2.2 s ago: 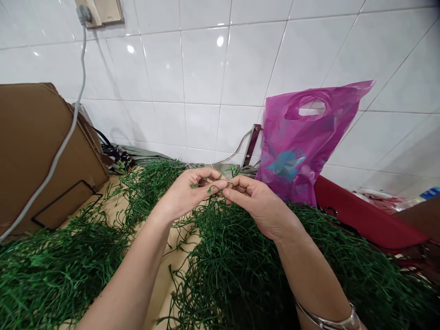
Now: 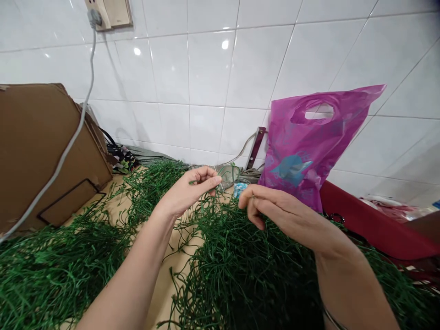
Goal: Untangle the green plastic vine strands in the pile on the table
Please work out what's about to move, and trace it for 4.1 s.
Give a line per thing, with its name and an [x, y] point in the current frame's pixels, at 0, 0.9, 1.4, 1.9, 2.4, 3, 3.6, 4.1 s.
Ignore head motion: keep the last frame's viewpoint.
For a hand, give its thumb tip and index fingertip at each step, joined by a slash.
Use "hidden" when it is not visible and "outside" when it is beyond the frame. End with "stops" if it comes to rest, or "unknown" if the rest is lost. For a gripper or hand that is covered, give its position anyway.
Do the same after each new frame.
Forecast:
green plastic vine strand: [219, 183] [232, 179] [236, 182] [233, 179] [227, 170] [232, 174] [231, 176] [247, 187]
left hand: [226, 179]/[219, 185] [233, 177]/[233, 187] [237, 190]/[232, 192] [240, 176]/[231, 183] [226, 166]/[220, 171] [233, 177]/[228, 179] [237, 179]/[228, 181] [248, 190]/[236, 192]
right hand: [251, 206]/[243, 216] [238, 194]/[235, 198] [233, 198]/[232, 203] [242, 194]/[242, 192] [249, 181]/[255, 185] [235, 190]/[234, 186] [234, 194]/[235, 209] [245, 211]/[252, 230]

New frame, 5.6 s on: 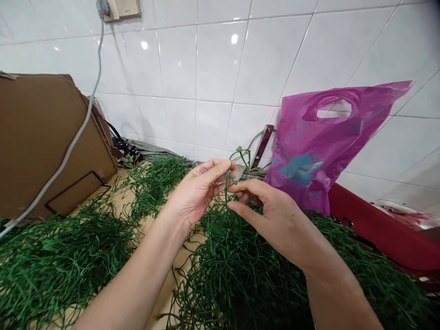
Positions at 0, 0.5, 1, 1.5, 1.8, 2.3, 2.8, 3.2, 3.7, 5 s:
green plastic vine strand: [231, 176] [237, 182] [237, 178] [235, 175] [234, 180] [242, 175] [234, 170] [228, 176] [233, 172] [217, 164]
left hand: [233, 160]/[234, 168] [239, 182]/[235, 182] [237, 186]/[229, 181] [239, 181]/[231, 182] [243, 181]/[235, 184] [244, 185]/[235, 182] [239, 178]/[232, 179] [239, 176]/[229, 178] [238, 179]/[227, 178] [227, 166]/[211, 170]
right hand: [231, 199]/[228, 194] [241, 188]/[233, 187] [245, 186]/[241, 191] [241, 192]/[239, 194] [250, 196]/[245, 199] [237, 187]/[235, 188] [240, 186]/[246, 200] [249, 193]/[263, 212] [255, 204]/[251, 206] [254, 196]/[257, 200]

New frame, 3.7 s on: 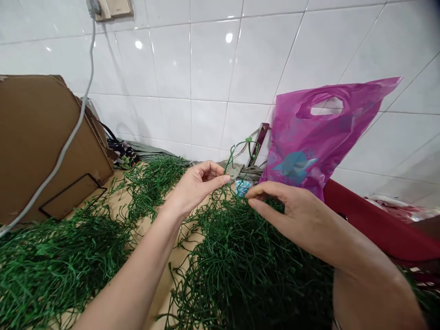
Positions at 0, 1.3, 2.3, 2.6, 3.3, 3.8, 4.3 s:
green plastic vine strand: [228, 171] [212, 163] [220, 162] [224, 169] [213, 170] [225, 176] [224, 169]
left hand: [234, 177]/[222, 177] [222, 164]/[206, 169] [235, 178]/[227, 179] [235, 183]/[229, 184] [228, 175]/[221, 178] [232, 182]/[227, 182] [229, 180]/[222, 182]
right hand: [251, 201]/[247, 204] [250, 194]/[252, 198] [236, 182]/[234, 188] [230, 187]/[231, 195] [248, 197]/[244, 205] [228, 190]/[226, 201] [231, 186]/[227, 191]

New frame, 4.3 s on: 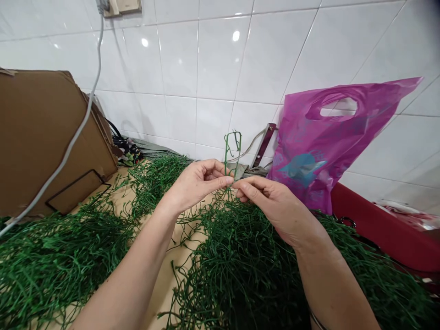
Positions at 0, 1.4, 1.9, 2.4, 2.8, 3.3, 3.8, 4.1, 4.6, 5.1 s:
green plastic vine strand: [230, 169] [227, 152] [194, 70] hidden hidden hidden hidden hidden hidden hidden
green plastic vine strand: hidden hidden hidden hidden hidden [187, 180] [207, 189] [205, 185] [226, 222] [255, 192]
left hand: [236, 181]/[228, 182] [223, 158]/[220, 165] [183, 121]/[198, 135] [231, 194]/[236, 184] [191, 222]/[196, 211] [178, 169]/[181, 168] [198, 159]/[199, 156] [205, 160]/[205, 155] [192, 160]/[191, 153] [188, 190]/[182, 170]
right hand: [237, 187]/[232, 191] [223, 193]/[226, 212] [253, 245]/[243, 234] [266, 234]/[253, 226] [263, 236]/[251, 220] [257, 240]/[244, 220] [213, 293]/[207, 294] [228, 218]/[232, 204] [211, 225]/[209, 218] [258, 190]/[252, 181]

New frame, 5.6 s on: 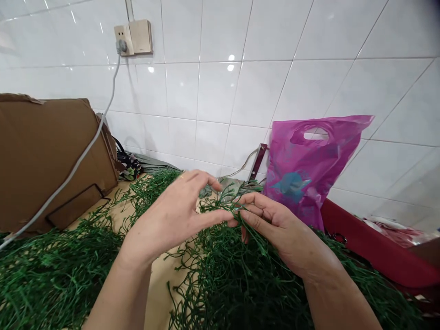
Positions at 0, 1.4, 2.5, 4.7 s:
green plastic vine strand: [237, 209] [222, 194] [231, 203] [217, 197]
left hand: [227, 212]/[219, 193] [225, 185]/[219, 200] [235, 200]/[233, 207] [219, 195]/[224, 189]
right hand: [236, 208]/[235, 208] [264, 199]/[262, 198] [246, 202]/[236, 199] [292, 222]/[286, 216]

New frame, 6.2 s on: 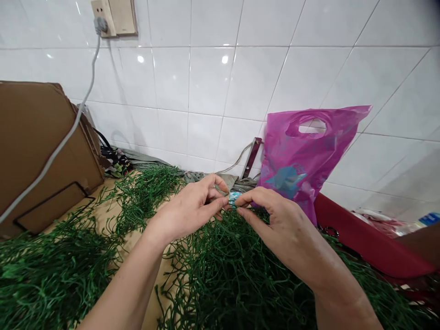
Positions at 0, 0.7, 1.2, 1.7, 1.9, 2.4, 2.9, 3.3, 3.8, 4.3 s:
green plastic vine strand: [227, 207] [237, 204] [236, 207] [233, 212] [235, 209] [239, 205] [240, 207] [240, 206] [244, 205] [247, 200]
left hand: [229, 199]/[227, 196] [238, 205]/[232, 211] [238, 197]/[226, 211] [239, 196]/[220, 212] [237, 196]/[221, 212] [237, 195]/[225, 210] [236, 196]/[224, 210] [238, 198]/[226, 213] [246, 203]/[230, 218] [243, 197]/[233, 214]
right hand: [242, 206]/[238, 209] [256, 195]/[251, 202] [252, 204]/[246, 205] [296, 194]/[292, 196] [283, 206]/[276, 207] [248, 198]/[244, 200] [249, 202]/[246, 213] [245, 204]/[247, 212] [273, 189]/[270, 190] [260, 203]/[251, 201]

